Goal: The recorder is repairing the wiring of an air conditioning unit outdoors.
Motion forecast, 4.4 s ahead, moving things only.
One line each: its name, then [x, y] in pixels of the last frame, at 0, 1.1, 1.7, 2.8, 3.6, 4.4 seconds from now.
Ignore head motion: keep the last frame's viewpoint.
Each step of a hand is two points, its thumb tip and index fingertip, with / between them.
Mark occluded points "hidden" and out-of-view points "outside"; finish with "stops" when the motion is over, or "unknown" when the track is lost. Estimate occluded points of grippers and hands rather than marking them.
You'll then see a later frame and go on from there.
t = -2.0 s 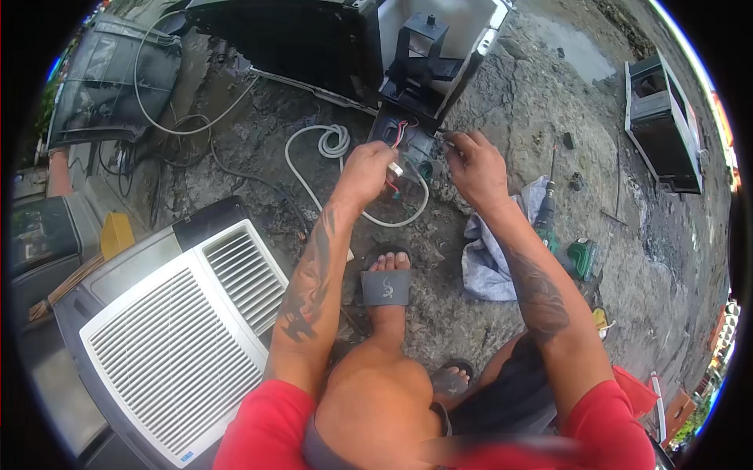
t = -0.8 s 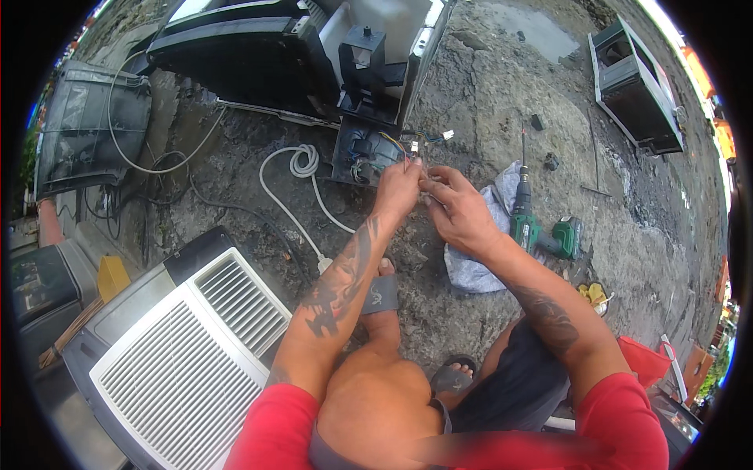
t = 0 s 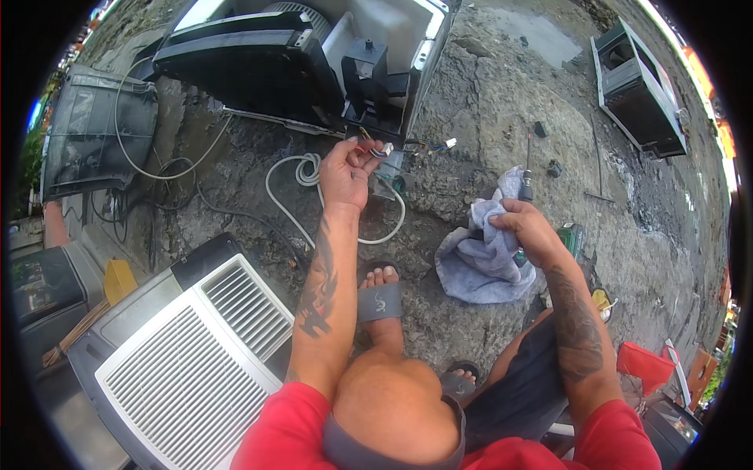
grey-blue cloth rag: [482, 253] [466, 248] [458, 226] [467, 201] [462, 222] [464, 228]
white connector with red and yellow wires: [386, 149] [383, 159] [426, 153] hidden [442, 186] [376, 171]
left hand: [351, 138]/[352, 159] [393, 161]/[381, 164] [427, 168]/[424, 148] [416, 147]/[441, 155] [430, 168]/[454, 163] [364, 150]/[397, 149]
right hand: [501, 211]/[493, 201] [468, 186]/[462, 186] [426, 160]/[437, 153] [431, 158]/[427, 174] [463, 144]/[472, 138] [383, 178]/[380, 161]

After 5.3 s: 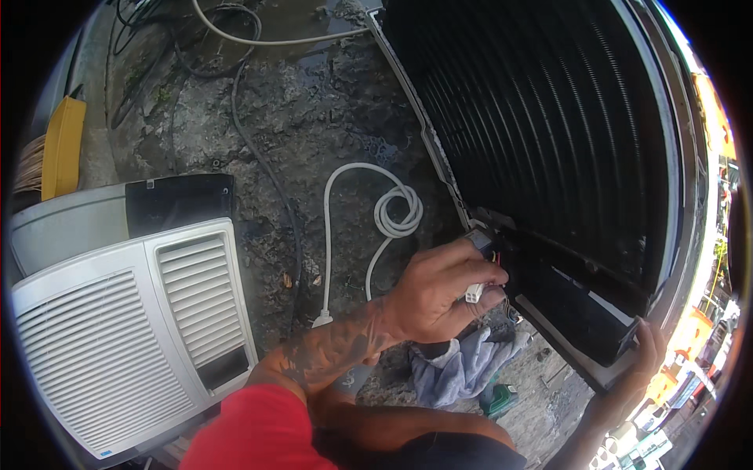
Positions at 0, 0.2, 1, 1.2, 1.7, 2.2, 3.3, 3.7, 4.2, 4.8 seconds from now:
white connector with red and yellow wires: [474, 294] [492, 312] [498, 279] [497, 318] [463, 312] [450, 273] [456, 278] [460, 280] [464, 288] [482, 298]
white connector with dark multicoloured wires: [520, 307] [520, 307] [520, 307] [520, 307] [520, 307] [525, 296] [473, 300] [472, 299] [467, 301] [484, 307]
left hand: [499, 282]/[497, 265] [508, 300]/[501, 277] [509, 287]/[508, 274] [489, 332]/[500, 312] [485, 316]/[481, 304] [452, 281]/[459, 264] [462, 281]/[469, 261] [460, 283]/[470, 267] [465, 293]/[473, 282] [464, 279]/[464, 261]
right hand: [644, 376]/[643, 325] [632, 368]/[657, 364] [631, 363]/[641, 351] [634, 371]/[621, 344] [640, 337]/[628, 331] [518, 288]/[506, 281] [465, 309]/[477, 293] [466, 309]/[474, 294] [466, 309]/[469, 297] [476, 324]/[499, 301]

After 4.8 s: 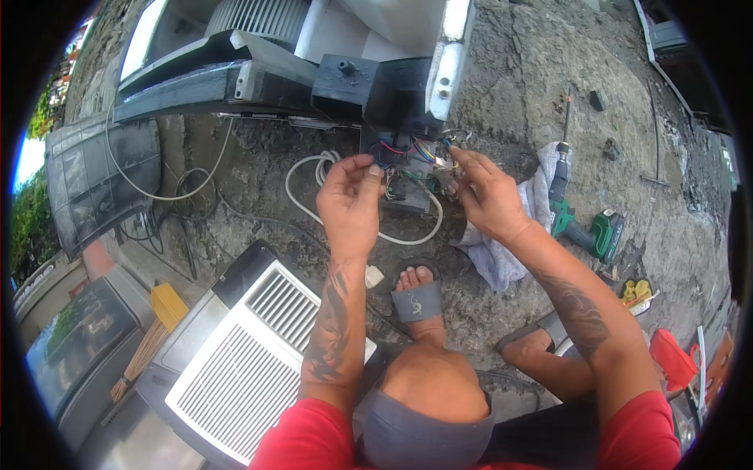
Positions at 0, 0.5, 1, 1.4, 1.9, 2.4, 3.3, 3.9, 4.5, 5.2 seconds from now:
green cordless drill: [567, 220] [567, 220] [583, 218] [585, 217] [588, 230] [582, 239] [582, 239] [582, 239] [570, 222] [600, 278]
small black capacitor: [597, 101] [597, 101] [597, 101] [597, 101] [597, 101] [594, 101] [445, 212] hidden hidden hidden
left hand: [376, 168]/[369, 158] [402, 241]/[389, 216] [360, 368]/[351, 340] [366, 446]/[375, 424] [300, 387]/[305, 375] [371, 269]/[361, 245] [442, 181]/[409, 155] [435, 212]/[423, 187] [520, 170]/[515, 153] [546, 107]/[550, 100]
right hand: [457, 185]/[454, 150] [534, 211]/[547, 187] [535, 207]/[546, 185] [528, 197]/[538, 181] [532, 204]/[542, 190] [591, 115]/[594, 105] [448, 231]/[453, 174] [384, 150]/[380, 130] [580, 232]/[582, 207] [611, 297]/[620, 264]

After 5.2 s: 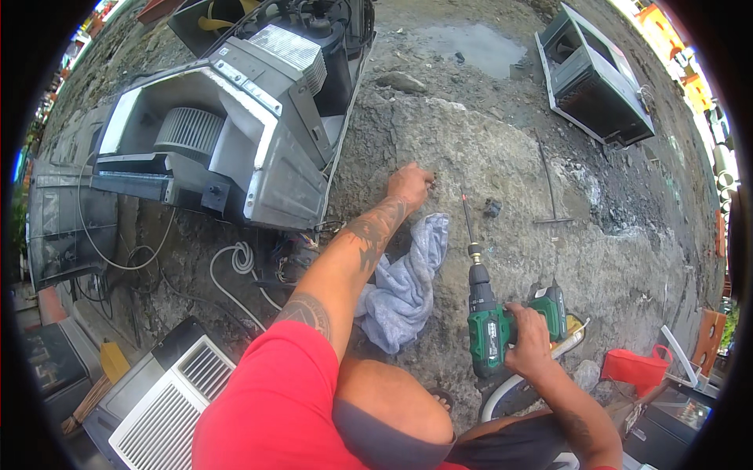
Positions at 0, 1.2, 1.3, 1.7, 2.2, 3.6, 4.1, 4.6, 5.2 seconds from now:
green cordless drill: [494, 323] [453, 351] [463, 347] [456, 337] [449, 316] [376, 271] [383, 262] [379, 261] [311, 237]
left hand: [428, 184]/[433, 177] [238, 301]/[254, 298] [235, 303]/[251, 300] [234, 301]/[251, 304] [236, 308]/[253, 309] [283, 257]/[287, 249] [277, 241]/[278, 224] [281, 238]/[282, 220] [287, 242]/[287, 220]
right hand: [512, 338]/[511, 305] [443, 378]/[439, 343] [448, 377]/[443, 346] [435, 369]/[431, 351] [427, 356]/[427, 337] [378, 299]/[366, 284] [379, 298]/[367, 282] [373, 295]/[361, 279] [301, 279]/[309, 253]

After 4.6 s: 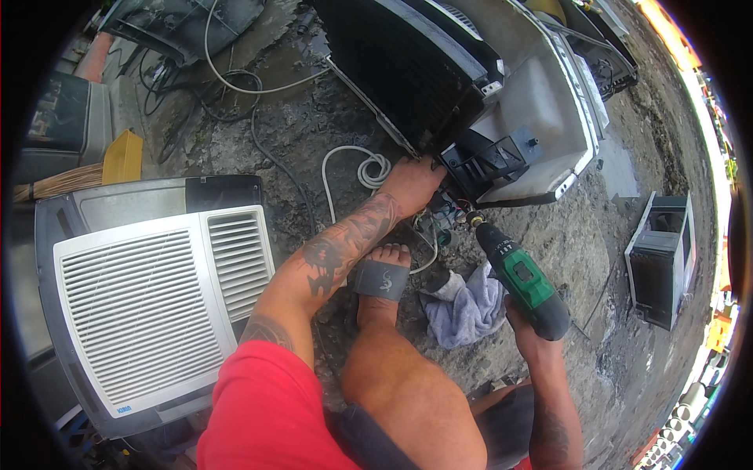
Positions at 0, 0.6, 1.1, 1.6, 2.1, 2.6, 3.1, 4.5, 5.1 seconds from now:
green cordless drill: [524, 278] [520, 229] [502, 194] [498, 176] [494, 179] [476, 177] [546, 263] [506, 330] [506, 330]
left hand: [424, 186]/[437, 173] [424, 192]/[438, 176] [424, 193]/[435, 181] [427, 187]/[435, 183] [425, 188]/[434, 185] [425, 185]/[431, 181] [405, 198]/[423, 182] [424, 277]/[420, 259] [478, 250]/[469, 243]
right hand: [511, 301]/[516, 284] [508, 258]/[521, 243] [496, 231]/[512, 219] [496, 219]/[513, 208] [506, 220]/[513, 211] [501, 219]/[505, 212] [546, 293]/[560, 265] [566, 196]/[574, 190] [504, 135]/[521, 122]

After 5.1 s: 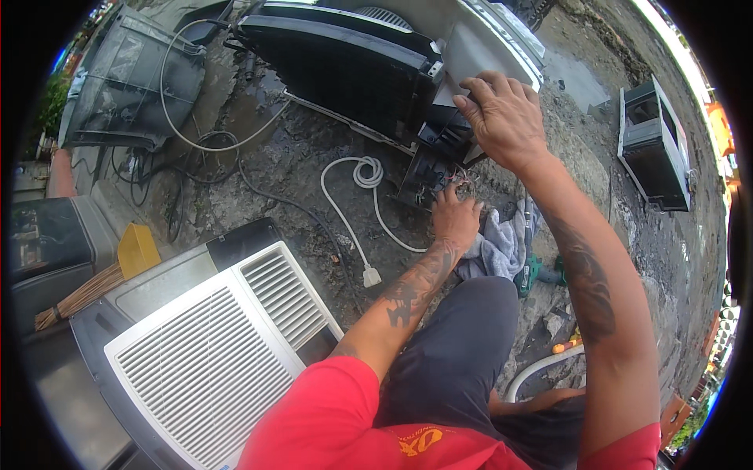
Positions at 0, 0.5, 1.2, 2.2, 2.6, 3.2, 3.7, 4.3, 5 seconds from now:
left hand: [481, 203]/[471, 200] [463, 196]/[455, 194] [434, 213]/[421, 218] [413, 167]/[409, 159] [412, 154]/[410, 150] [413, 152]/[404, 144] [416, 154]/[408, 148] stops
right hand: [459, 99]/[469, 81] [447, 101]/[460, 84] [441, 193]/[447, 174] [464, 189]/[463, 183] [484, 229]/[481, 225] [494, 234]/[488, 232] [491, 232]/[487, 231] [478, 232]/[476, 231] [477, 235]/[475, 236]

